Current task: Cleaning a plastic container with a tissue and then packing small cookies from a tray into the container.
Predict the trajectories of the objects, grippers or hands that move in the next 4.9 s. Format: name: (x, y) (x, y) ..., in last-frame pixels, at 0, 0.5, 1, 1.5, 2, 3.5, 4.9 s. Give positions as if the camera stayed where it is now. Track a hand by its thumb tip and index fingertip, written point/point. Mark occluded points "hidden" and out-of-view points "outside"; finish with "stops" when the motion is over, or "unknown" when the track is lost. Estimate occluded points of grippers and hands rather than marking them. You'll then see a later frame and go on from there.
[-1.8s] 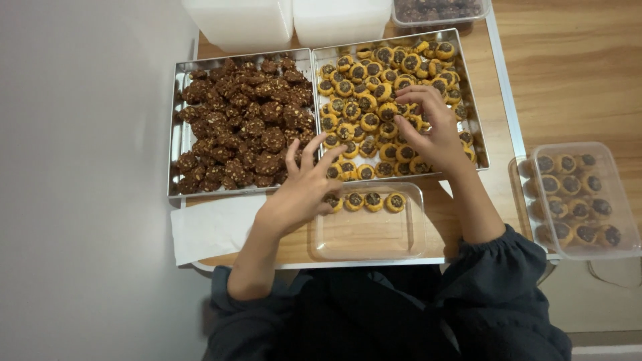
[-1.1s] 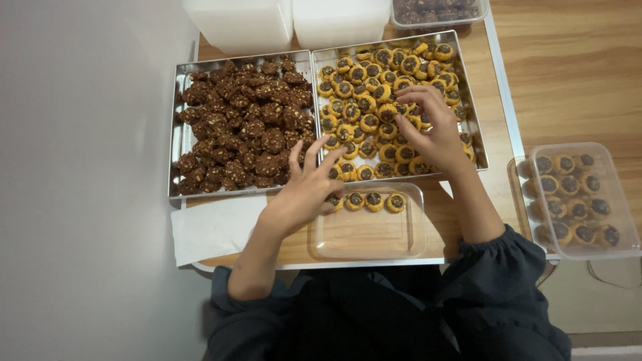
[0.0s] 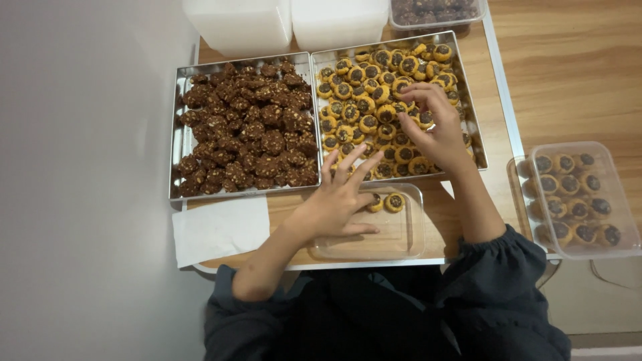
left hand: (380, 233)/(368, 202) (377, 230)/(363, 203) (366, 229)/(369, 206) (351, 215)/(355, 195) (346, 217)/(353, 189) (345, 169)/(347, 162) (366, 203)/(372, 171)
right hand: (398, 111)/(400, 99) (399, 111)/(399, 100) (398, 112)/(399, 100) (399, 111)/(400, 100) (399, 111)/(400, 100) (441, 107)/(440, 88) (379, 199)/(354, 130)

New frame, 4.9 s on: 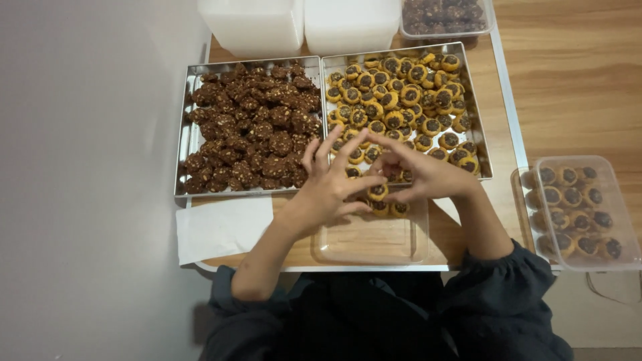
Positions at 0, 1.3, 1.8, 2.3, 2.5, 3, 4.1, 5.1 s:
yellow cookie with chocolate center: (377, 191) (352, 219) (343, 225) (340, 224) stops
left hand: (373, 208)/(381, 177) (345, 236)/(359, 209) (333, 236)/(350, 220) (336, 238)/(350, 221) (334, 237)/(346, 223) (334, 238)/(344, 221) (342, 179)/(343, 175) (346, 175)/(346, 165)
right hand: (386, 205)/(365, 136) (394, 207)/(368, 144) (394, 207)/(368, 146) (393, 203)/(369, 146) (393, 202)/(369, 145) (394, 203)/(371, 147) (394, 156)/(394, 116) (375, 172)/(370, 126)

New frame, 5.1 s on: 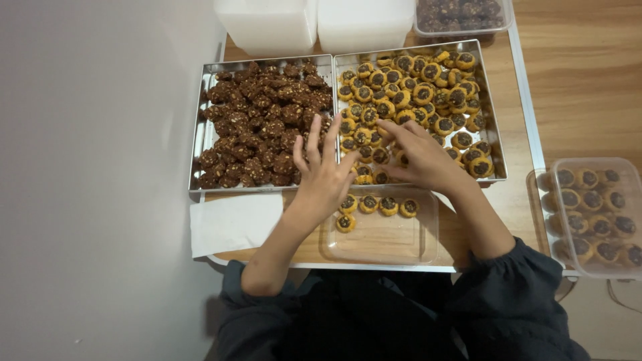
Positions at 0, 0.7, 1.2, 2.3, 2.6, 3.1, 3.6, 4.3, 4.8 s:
yellow cookie with chocolate center: (382, 155) (374, 163) (371, 174) (371, 220) (367, 226) (366, 227) (366, 229) (368, 224) (366, 223)
left hand: (354, 172)/(355, 162) (369, 173)/(362, 167) (366, 172)/(362, 171) (374, 223)/(363, 219) (370, 227)/(362, 221) (369, 223)/(360, 222) (360, 241)/(355, 222) (359, 232)/(355, 220) (365, 195)/(355, 189)
right hand: (385, 170)/(379, 123) (377, 177)/(386, 122) (372, 185)/(379, 132) (405, 159)/(411, 107) (404, 158)/(408, 108) (405, 154)/(409, 107) (405, 153)/(408, 107) (431, 120)/(443, 91) (411, 173)/(426, 123)

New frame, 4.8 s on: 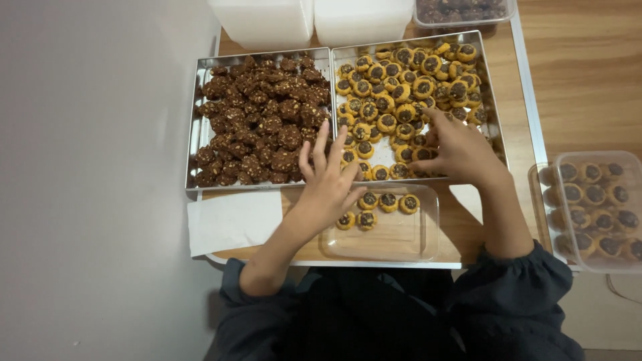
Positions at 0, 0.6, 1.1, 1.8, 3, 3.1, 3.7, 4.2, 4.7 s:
yellow cookie with chocolate center: hidden (413, 148) (384, 156) (379, 165) (373, 163) (373, 165) (375, 185) (381, 200) (388, 219)
left hand: (365, 190)/(354, 184) (367, 179)/(360, 171) (369, 166)/(361, 162) (374, 173)/(361, 171) (369, 173)/(371, 149) (370, 173)/(376, 150) (375, 197)/(378, 174) (384, 214)/(381, 185) (383, 234)/(393, 208)
right hand: (411, 167)/(426, 115) (409, 168)/(406, 104) (382, 168)/(383, 112) (373, 173)/(369, 133) (380, 175)/(383, 114) (382, 176)/(383, 111) (389, 197)/(370, 124) (401, 182)/(381, 123) (407, 161)/(395, 109)

